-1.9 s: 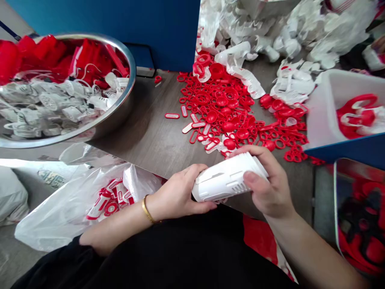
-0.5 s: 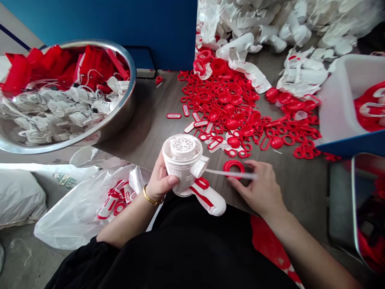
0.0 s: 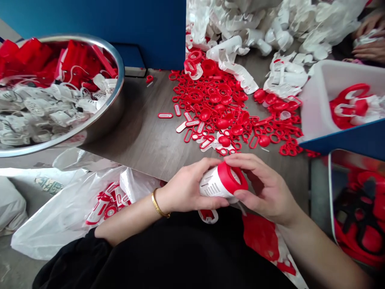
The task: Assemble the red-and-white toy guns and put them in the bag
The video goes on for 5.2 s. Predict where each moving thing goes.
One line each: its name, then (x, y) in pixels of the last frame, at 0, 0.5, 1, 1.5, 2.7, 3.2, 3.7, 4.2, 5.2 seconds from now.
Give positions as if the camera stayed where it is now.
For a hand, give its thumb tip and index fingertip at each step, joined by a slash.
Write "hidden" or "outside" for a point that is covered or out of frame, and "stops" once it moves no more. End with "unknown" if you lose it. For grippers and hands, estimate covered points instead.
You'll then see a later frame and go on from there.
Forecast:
white and red toy gun: (214, 186) (214, 178) (216, 189) (208, 180) (169, 159) (167, 155) (170, 160) (177, 166) (166, 159)
red nozzle cap: (232, 177) (226, 155) (222, 155) (220, 168) (166, 132) (164, 128) (169, 130) (178, 135) (173, 134)
left hand: (230, 208)/(227, 166) (228, 182)/(222, 144) (219, 164)/(219, 147) (222, 194)/(211, 154) (177, 148)/(163, 127) (172, 141)/(161, 125) (177, 145)/(166, 125) (187, 151)/(175, 129) (179, 141)/(168, 126)
right hand: (234, 192)/(230, 165) (231, 186)/(229, 147) (224, 168)/(234, 159) (241, 169)/(228, 160) (213, 111)/(210, 110) (252, 104)/(249, 105) (261, 112)/(255, 110) (222, 145)/(224, 129) (253, 176)/(246, 171)

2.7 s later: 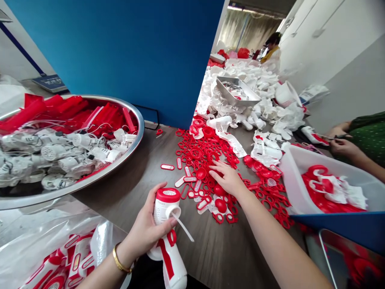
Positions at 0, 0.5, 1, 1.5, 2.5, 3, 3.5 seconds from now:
white and red toy gun: (167, 227) (165, 221) (168, 229) (175, 239) (160, 220) (179, 222) (203, 259)
red nozzle cap: (168, 194) (168, 189) (172, 193) (180, 201) (172, 191) (188, 195) (219, 229)
left hand: (177, 216)/(165, 185) (174, 209)/(163, 181) (179, 213)/(168, 183) (189, 225)/(176, 189) (177, 201)/(168, 180) (195, 210)/(190, 186) outside
right hand: (210, 171)/(207, 168) (243, 169)/(240, 169) (251, 182)/(246, 177) (218, 208)/(219, 189) (252, 255)/(244, 248) (264, 279)/(254, 271) outside

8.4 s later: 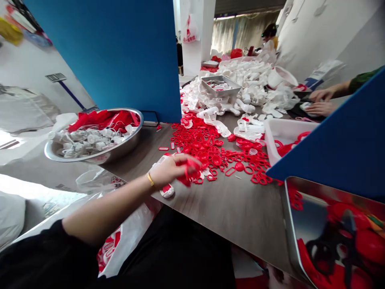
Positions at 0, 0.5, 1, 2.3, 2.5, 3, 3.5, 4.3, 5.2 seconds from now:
white and red toy gun: (162, 180) (162, 180) (162, 180) (161, 192) (165, 196) (166, 203) (165, 178) (172, 181) (185, 203)
red nozzle cap: hidden (169, 156) (169, 156) (166, 166) (170, 169) (166, 174) (150, 161) (158, 164) (170, 169)
handful of red rings: (189, 170) (172, 137) (171, 138) hidden hidden hidden hidden hidden hidden
small red ring: hidden hidden hidden (181, 184) (172, 180) (169, 182) (160, 163) hidden hidden
small red oval cap: hidden hidden hidden hidden hidden (181, 165) (190, 163) (209, 190) (211, 197)
left hand: (199, 167)/(200, 166) (176, 137)/(174, 136) (176, 135)/(175, 134) (170, 180)/(172, 165) (174, 189)/(176, 167) (171, 186)/(169, 174) (178, 192)/(180, 169) (189, 192)/(190, 175) (183, 209)/(194, 183)

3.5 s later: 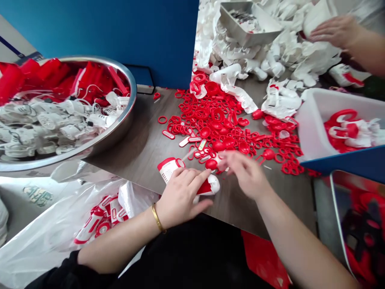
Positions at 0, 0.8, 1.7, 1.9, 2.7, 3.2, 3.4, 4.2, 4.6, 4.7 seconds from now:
white and red toy gun: (183, 177) (190, 178) (213, 207) (220, 206) (231, 216) (219, 209) (222, 211) (218, 208) (203, 198) (212, 189)
red nozzle cap: (165, 162) (177, 164) (203, 177) (201, 180) (195, 190) (191, 196) (192, 193) (181, 194) (176, 195) hidden
small red ring: (180, 163) hidden hidden hidden hidden hidden hidden hidden (189, 205) (190, 197)
small red oval cap: (221, 161) (241, 190) (256, 207) (266, 206) hidden hidden hidden hidden (228, 211) (229, 202)
large red dome cap: hidden hidden hidden hidden (255, 219) (253, 223) (254, 222) (238, 212) (223, 182) (224, 176)
left hand: (216, 206)/(214, 173) (226, 202)/(224, 177) (227, 229)/(246, 201) (229, 214)/(245, 188) (255, 243)/(254, 203) (245, 230)/(248, 207) (248, 232)/(251, 207) unknown
right hand: (221, 158)/(213, 156) (233, 186)/(235, 180) (253, 185)/(232, 195) unknown

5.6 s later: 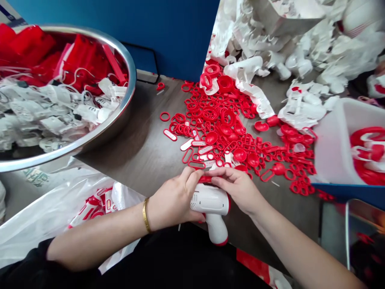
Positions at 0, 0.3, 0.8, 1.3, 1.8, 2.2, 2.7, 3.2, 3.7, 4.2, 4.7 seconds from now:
white and red toy gun: (208, 202) (206, 201) (207, 199) (213, 204) (209, 199) (209, 196) (212, 203) (220, 202) (213, 203) (217, 206) (216, 221)
red nozzle cap: hidden hidden (182, 201) hidden hidden hidden hidden (250, 207) hidden hidden hidden
small red ring: hidden hidden (186, 210) (187, 212) (188, 214) (188, 213) (202, 214) (218, 216) (235, 218) (234, 221) hidden
small red oval cap: (221, 242) (220, 240) (222, 238) (222, 235) (222, 239) (222, 235) (199, 196) (199, 192) hidden hidden hidden
large red dome cap: (229, 204) (227, 205) (230, 199) hidden hidden hidden (193, 234) (192, 228) (194, 236) (193, 232) hidden
red oblong loop: hidden hidden (195, 134) (227, 195) (215, 201) (213, 198) hidden hidden hidden hidden hidden
red oblong loop: hidden hidden hidden hidden hidden hidden (201, 150) (216, 187) (217, 206) (219, 207) (205, 226)
left hand: (202, 220)/(204, 176) (204, 215)/(202, 186) (207, 188)/(201, 164) (222, 204)/(215, 188) (212, 205)/(203, 185) (211, 210)/(203, 184) (199, 153)/(200, 150) (220, 195)/(213, 175) (218, 210)/(219, 189) (220, 216)/(220, 188) (213, 248)/(218, 199)
right hand: (210, 179)/(205, 175) (204, 206)/(205, 182) (197, 141)/(197, 141) (233, 187)/(235, 193) (219, 197)/(226, 203) (219, 202)/(227, 196) (212, 211)/(203, 183) (222, 180)/(226, 186) (218, 198)/(227, 206) (226, 214)/(231, 198) (215, 236)/(221, 209)

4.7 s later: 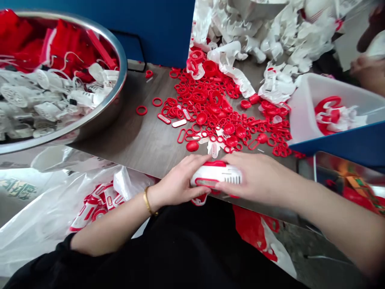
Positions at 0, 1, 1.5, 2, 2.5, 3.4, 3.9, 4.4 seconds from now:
white and red toy gun: (215, 177) (102, 220) (116, 210) hidden hidden hidden hidden hidden
red oblong loop: (207, 182) (84, 228) hidden hidden hidden hidden hidden hidden
white toy gun half shell: (239, 82) (239, 82) (239, 82) (239, 82) (241, 66) (265, 120) stops
white toy gun half shell: (279, 85) (279, 85) (279, 85) (279, 85) (279, 85) (283, 81) (264, 85) (287, 44)
white toy gun half shell: (224, 54) (224, 54) (224, 54) (224, 54) (224, 54) (224, 54) (233, 47) (238, 50)
left hand: (215, 195)/(215, 159) (104, 228)/(98, 200) (123, 194)/(122, 189) (138, 188)/(149, 185) (192, 124)/(185, 101) (211, 114)/(217, 87) (230, 59)/(226, 41) (229, 53)/(229, 42)

